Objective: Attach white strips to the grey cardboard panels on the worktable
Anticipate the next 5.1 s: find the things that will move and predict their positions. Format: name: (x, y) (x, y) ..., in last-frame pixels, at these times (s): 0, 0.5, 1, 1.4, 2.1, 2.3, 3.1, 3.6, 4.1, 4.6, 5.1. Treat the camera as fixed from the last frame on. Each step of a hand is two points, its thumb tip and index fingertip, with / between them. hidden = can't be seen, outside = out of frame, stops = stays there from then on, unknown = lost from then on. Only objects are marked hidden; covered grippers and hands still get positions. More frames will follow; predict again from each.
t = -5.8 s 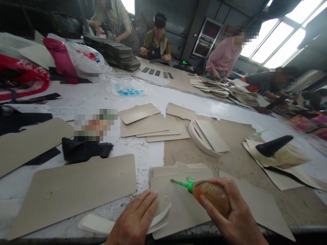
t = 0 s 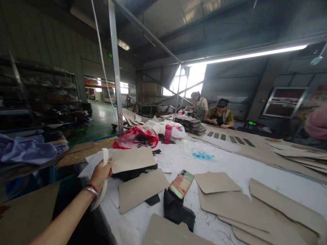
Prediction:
bundle of white strips: (104, 178) outside hidden outside outside outside hidden outside hidden hidden hidden
grey cardboard panel: (133, 159) (186, 181) stops

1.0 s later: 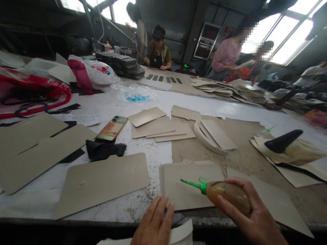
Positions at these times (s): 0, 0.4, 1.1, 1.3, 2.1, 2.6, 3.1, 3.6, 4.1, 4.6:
glue bottle with green nozzle: (227, 196) (216, 191) (219, 193) (214, 193) (230, 199) (227, 193) (284, 219) (272, 211) (265, 203) (286, 214)
bundle of white strips: (153, 240) (156, 231) (155, 231) (154, 231) (161, 232) (161, 231) (186, 228) (207, 227) (208, 227) (208, 230)
left hand: (162, 224)/(171, 207) (169, 219)/(179, 204) (169, 218)/(179, 203) (168, 219)/(178, 203) (173, 217)/(185, 204) (173, 217)/(185, 204) unknown
right hand: (221, 194)/(228, 184) (212, 191)/(216, 180) (215, 192)/(217, 182) (211, 194)/(213, 183) (227, 198)/(228, 188) (223, 193)/(227, 182) (279, 213)/(284, 209) (266, 208)/(272, 200) (260, 202)/(266, 194) (276, 210)/(284, 203)

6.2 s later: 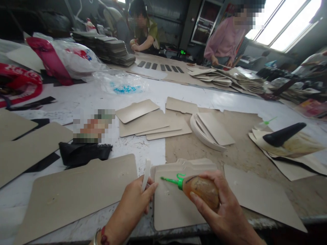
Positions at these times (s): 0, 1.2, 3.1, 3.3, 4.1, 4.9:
glue bottle with green nozzle: (201, 191) (212, 195) (260, 200) (260, 211) (252, 210) (323, 240)
bundle of white strips: (144, 187) (152, 183) hidden hidden (147, 184) (157, 171)
grey cardboard panel: (186, 199) (191, 200) hidden hidden (191, 200) (204, 201)
left hand: (157, 182)/(154, 187) (164, 184)/(157, 188) unknown
right hand: (197, 192)/(201, 179) (210, 197)/(211, 183) (253, 198)/(259, 189) (268, 207)/(257, 195) (249, 208)/(253, 198) outside

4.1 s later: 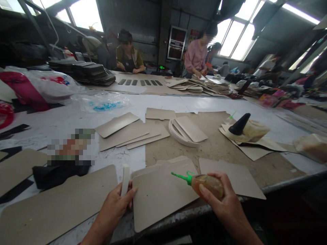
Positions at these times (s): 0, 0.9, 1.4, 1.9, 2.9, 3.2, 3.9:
glue bottle with green nozzle: (207, 186) (255, 195) (291, 225) (252, 210) hidden hidden (231, 204)
bundle of white strips: (124, 187) (126, 171) (128, 158) (127, 181) (117, 184) (132, 206) (137, 197)
grey cardboard panel: (166, 194) (170, 189) (173, 184) (173, 194) (180, 197) (182, 200) (179, 198)
right hand: (203, 185)/(210, 178) (258, 188)/(260, 185) (295, 213)/(285, 206) (250, 200)/(245, 195) unknown

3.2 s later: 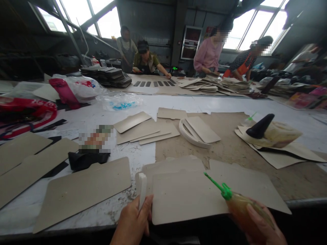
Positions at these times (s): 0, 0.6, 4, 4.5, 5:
glue bottle with green nozzle: hidden (242, 209) (200, 188) (178, 180) (180, 182)
bundle of white strips: (142, 194) (146, 187) hidden (126, 228) (125, 229)
grey cardboard panel: (189, 196) (186, 195) (171, 179) stops
left hand: (153, 193)/(150, 214) (157, 188)/(153, 196) unknown

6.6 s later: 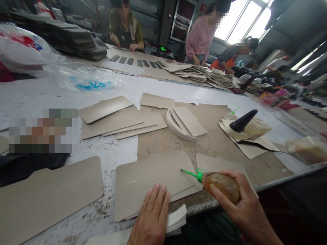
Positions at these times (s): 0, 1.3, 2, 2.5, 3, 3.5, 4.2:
glue bottle with green nozzle: (221, 187) (220, 198) (202, 200) (174, 202) (180, 188) (156, 188) (161, 191)
bundle of white strips: (146, 230) (149, 241) outside outside (113, 225) (99, 200) (103, 198)
grey cardboard panel: (156, 182) (156, 190) (157, 190) (154, 190) (154, 194) (154, 198) (154, 198)
left hand: (157, 213)/(169, 195) (160, 223)/(171, 206) (163, 228)/(172, 209) (156, 232)/(165, 213) unknown
right hand: (214, 185)/(220, 176) (217, 196)/(222, 185) (199, 200)/(203, 185) (173, 203)/(173, 188) (174, 188)/(184, 174) (152, 188)/(159, 174) (158, 191)/(164, 177)

